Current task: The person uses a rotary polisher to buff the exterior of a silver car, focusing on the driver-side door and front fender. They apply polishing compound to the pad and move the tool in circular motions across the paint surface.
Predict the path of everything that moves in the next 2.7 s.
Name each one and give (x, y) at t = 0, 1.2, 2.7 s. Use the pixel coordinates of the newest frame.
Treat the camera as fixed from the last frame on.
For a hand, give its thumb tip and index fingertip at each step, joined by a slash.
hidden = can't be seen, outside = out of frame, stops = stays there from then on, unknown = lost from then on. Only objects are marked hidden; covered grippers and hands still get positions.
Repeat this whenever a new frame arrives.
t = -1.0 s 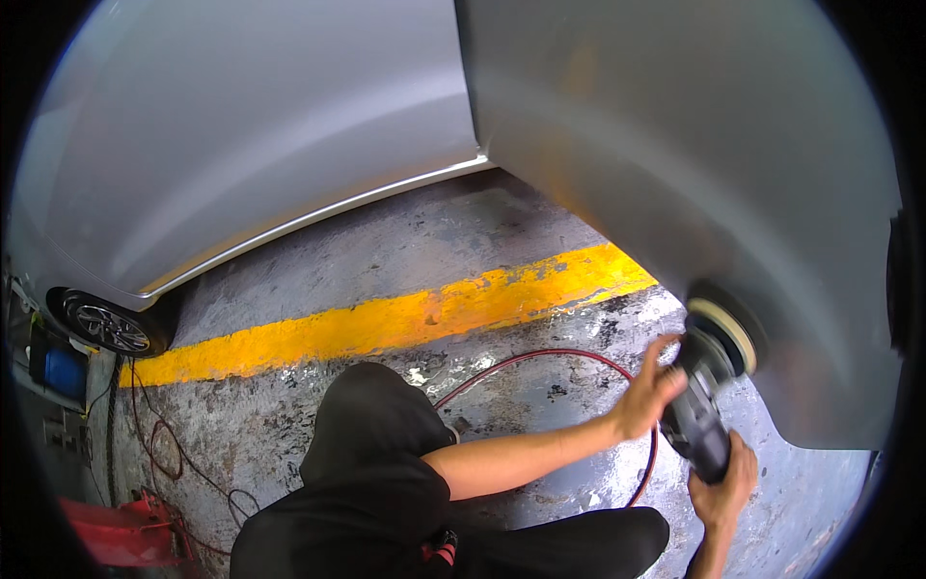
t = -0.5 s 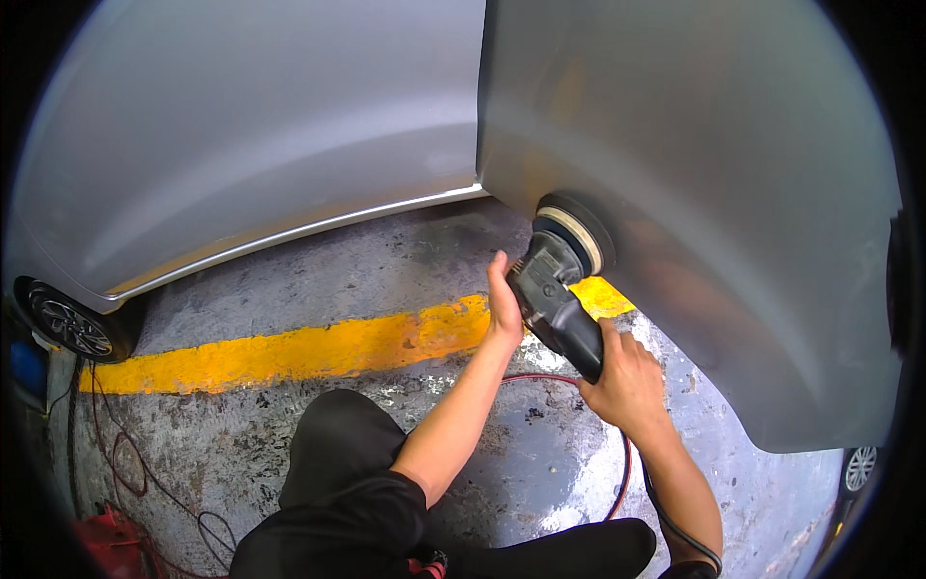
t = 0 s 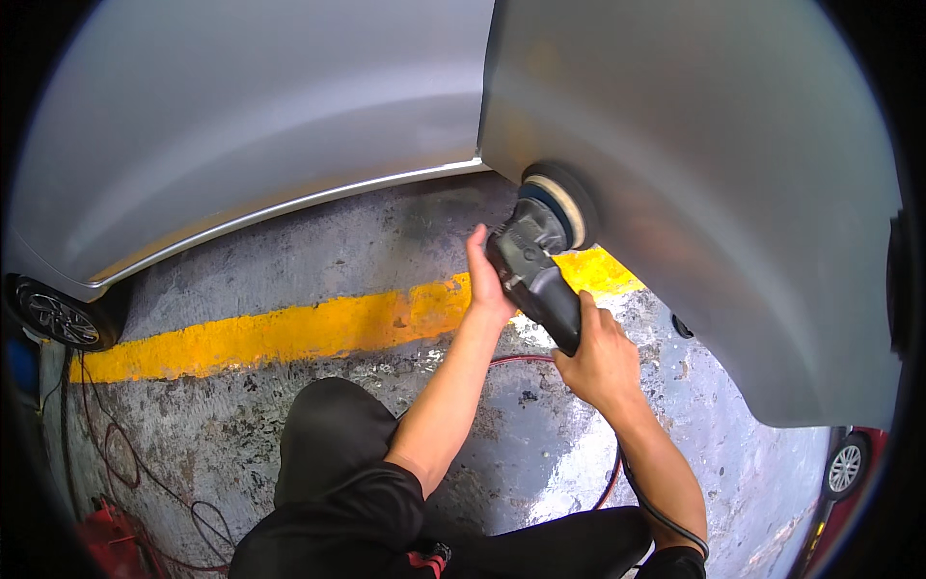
black rotary polisher: (540, 258) (608, 152) (600, 170)
left hand: (473, 224)/(523, 224) (646, 164)/(569, 139) (604, 183)/(552, 174)
right hand: (563, 354)/(585, 295) (627, 244)/(643, 200) (622, 263)/(624, 192)

